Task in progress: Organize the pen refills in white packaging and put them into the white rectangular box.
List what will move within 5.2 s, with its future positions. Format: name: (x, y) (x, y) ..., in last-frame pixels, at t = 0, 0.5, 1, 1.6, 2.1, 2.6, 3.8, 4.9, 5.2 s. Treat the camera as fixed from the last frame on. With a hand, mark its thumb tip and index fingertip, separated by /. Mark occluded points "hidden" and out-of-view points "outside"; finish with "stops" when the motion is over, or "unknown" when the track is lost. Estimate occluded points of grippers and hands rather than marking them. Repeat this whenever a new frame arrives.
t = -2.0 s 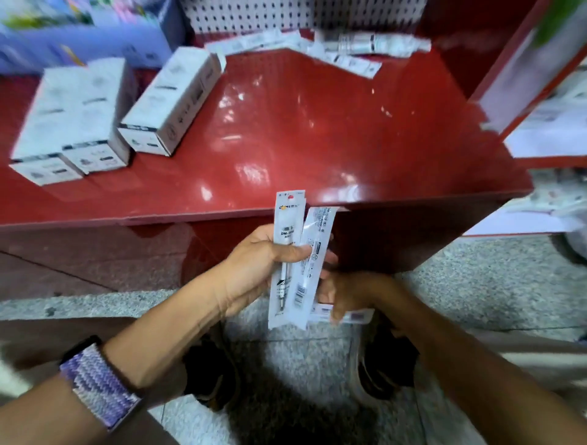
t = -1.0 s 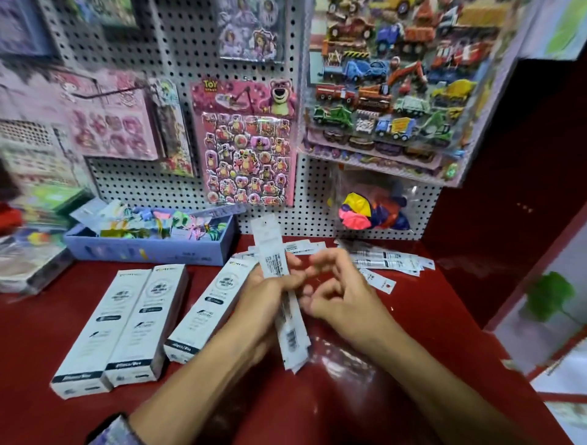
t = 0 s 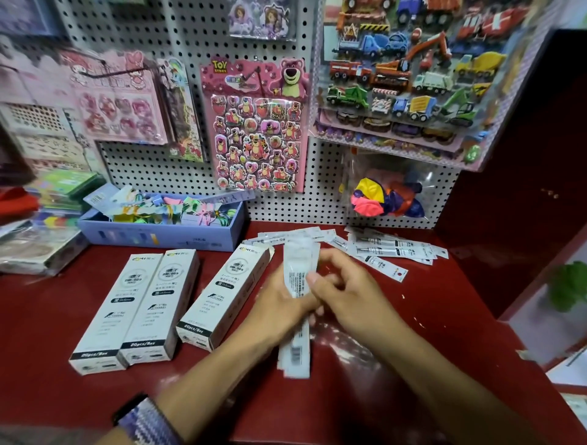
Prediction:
white rectangular refill box: (226, 295) (226, 295) (237, 291) (298, 240) (300, 246) (301, 246) (258, 264) (219, 295) (219, 295)
bunch of white-packaged pen refills: (298, 307) (301, 308) (340, 281) (430, 202) (416, 179) (378, 173) hidden hidden hidden
bunch of white-packaged pen refills: (358, 242) (358, 242) (358, 242) (358, 242) (358, 242) (358, 242) (358, 242) (359, 247) (376, 260)
left hand: (328, 286)/(327, 280) (331, 303)/(305, 238) (260, 276)/(244, 243) (297, 271)/(294, 218) (310, 269)/(303, 234) (317, 265)/(304, 240) (276, 232)/(258, 201) (314, 255)/(316, 249) (328, 239)/(333, 227)
right hand: (308, 274)/(303, 262) (297, 288)/(295, 279) (332, 265)/(331, 260) (460, 183)/(449, 181) (428, 164)/(403, 179) (381, 159)/(365, 170) (338, 209)/(324, 211) (386, 268)/(392, 253) (420, 280)/(412, 263)

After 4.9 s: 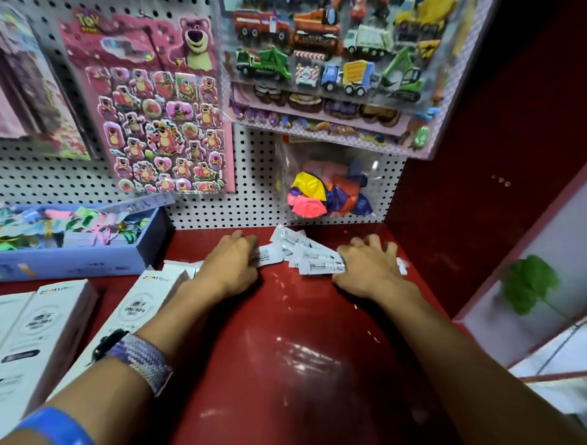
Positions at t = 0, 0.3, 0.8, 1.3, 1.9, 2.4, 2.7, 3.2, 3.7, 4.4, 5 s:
white rectangular refill box: (128, 319) (128, 319) (128, 319) (128, 319) (128, 319) (128, 319) (128, 319) (128, 319) (128, 319) (128, 319) (136, 358)
bunch of white-packaged pen refills: (303, 254) (325, 271) (309, 347) (240, 407) (199, 353) (252, 364) (254, 380) (223, 363) (255, 346) (239, 347) (278, 311)
pair of white-packaged pen refills: hidden hidden hidden (329, 355) (327, 335) (389, 362) stops
left hand: (252, 268)/(253, 261) (266, 248)/(270, 234) (268, 310)/(285, 295) (261, 310)/(275, 321) (229, 305)/(242, 287) (271, 342)/(285, 296) (291, 354)/(291, 324) (283, 352)/(290, 340) (285, 362)/(280, 355) (281, 372)/(271, 354) (175, 315)/(156, 273)
right hand: (336, 274)/(341, 255) (372, 285)/(362, 266) (331, 343)/(324, 321) (299, 312)/(298, 316) (303, 389)/(290, 375) (252, 328)/(245, 276) (267, 342)/(247, 282) (275, 349)/(236, 271) (257, 332)/(244, 274) (251, 302)/(241, 297) (304, 255)/(289, 255)

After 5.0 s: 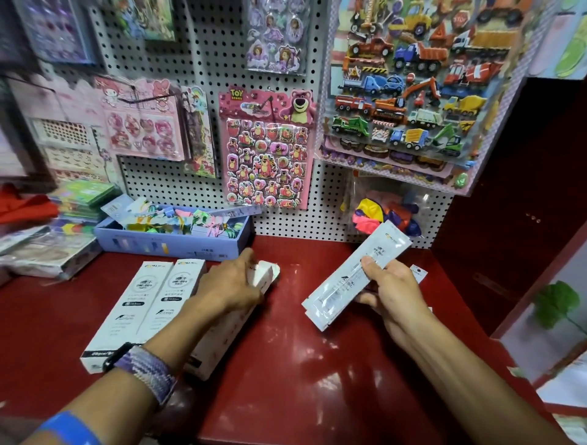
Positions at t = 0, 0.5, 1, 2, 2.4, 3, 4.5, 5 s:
white rectangular refill box: (231, 319) (290, 266) (291, 268) (310, 265) (313, 269) (297, 266) (298, 252) (303, 247)
bunch of white-packaged pen refills: (357, 275) (407, 195) (364, 184) hidden hidden hidden hidden hidden
pair of white-packaged pen refills: (417, 277) (417, 277) (417, 277) (417, 277) (417, 277) (386, 297) (369, 253) (418, 147)
left hand: (267, 288)/(256, 258) (317, 269)/(306, 239) (322, 270)/(301, 246) (326, 286)/(318, 226) (322, 275)/(319, 234) (311, 261)/(291, 232) (315, 255)/(295, 232) (324, 262)/(304, 238)
right hand: (365, 256)/(354, 256) (419, 185)/(412, 177) (351, 187)/(353, 200) (312, 249)/(327, 260) (314, 234)/(318, 246) (382, 281)/(406, 296) (368, 252)/(352, 244) (370, 177)/(379, 163)

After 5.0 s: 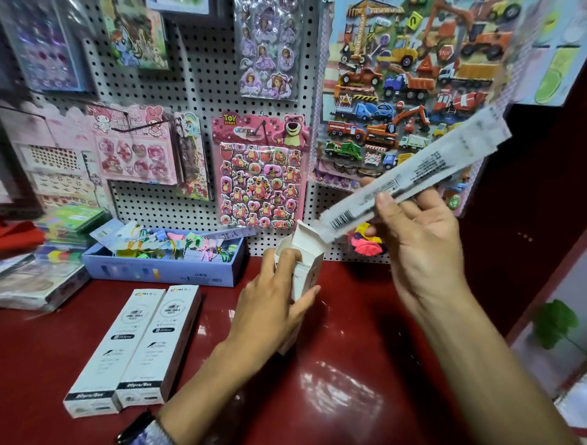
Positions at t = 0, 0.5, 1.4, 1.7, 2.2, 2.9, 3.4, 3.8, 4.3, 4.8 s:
white rectangular refill box: (303, 280) (305, 284) (312, 286) (311, 287) (316, 287) (319, 289) (317, 284) (315, 284) (324, 286) (325, 288)
pair of white-packaged pen refills: (413, 176) (327, 213) (334, 245) (328, 258) (332, 256) hidden hidden hidden hidden hidden
left hand: (323, 287)/(301, 264) (324, 289)/(304, 261) (330, 302)/(309, 244) (328, 300)/(307, 244) (335, 302)/(315, 240) (334, 308)/(322, 235) (340, 299)/(313, 228) (338, 298)/(310, 229) (343, 303)/(321, 232) (344, 303)/(321, 231)
right hand: (366, 204)/(375, 190) (318, 228)/(318, 218) (319, 258)/(331, 257) (316, 262)/(326, 271) (320, 260)/(328, 266) (326, 272)/(329, 288) (331, 248)/(329, 250) (332, 250)/(327, 255) (338, 259)/(333, 259) (341, 260)/(329, 260)

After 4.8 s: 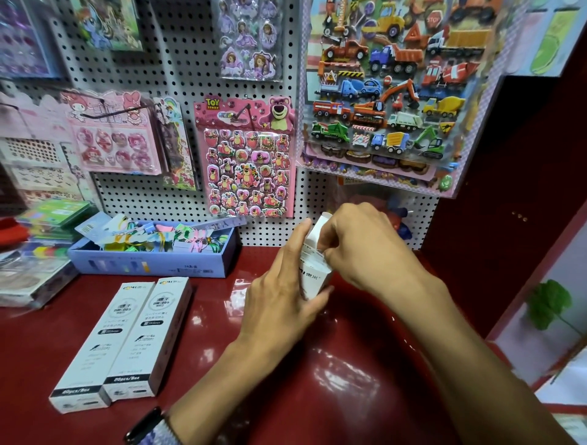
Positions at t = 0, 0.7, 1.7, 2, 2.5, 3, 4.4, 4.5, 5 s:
white rectangular refill box: (313, 275) (302, 273) (301, 270) (299, 271) (284, 286) (284, 289) (272, 326) (263, 317) (261, 305)
left hand: (333, 290)/(307, 217) (328, 280)/(287, 218) (321, 276)/(291, 245) (322, 278)/(296, 250) (290, 260)/(275, 233) (293, 261)/(279, 240) (206, 291)/(198, 277) (228, 346)/(229, 292) (253, 371)/(263, 304)
right hand: (328, 247)/(317, 247) (301, 234)/(311, 243) (326, 216)/(317, 211) (300, 245)/(301, 230) (296, 244)/(283, 229) (294, 256)/(282, 236) (254, 303)/(267, 297) (256, 298)/(266, 293) (266, 279)/(267, 281)

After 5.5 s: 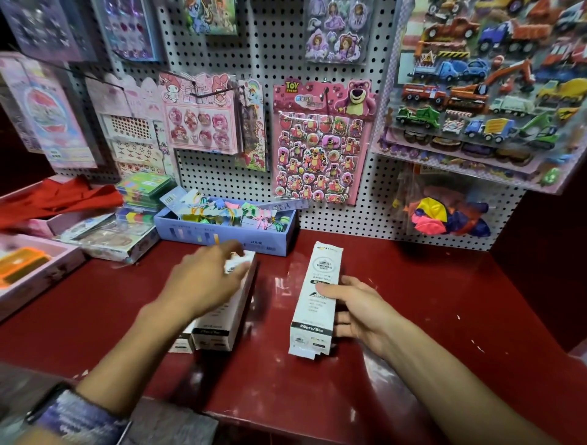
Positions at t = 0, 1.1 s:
white rectangular refill box: (317, 299) (393, 319)
white rectangular refill box: (227, 305) (360, 316)
white rectangular refill box: (186, 321) (326, 309)
left hand: (252, 267)/(246, 256) (355, 312)/(338, 279)
right hand: (313, 290)/(321, 280) (393, 308)/(394, 306)

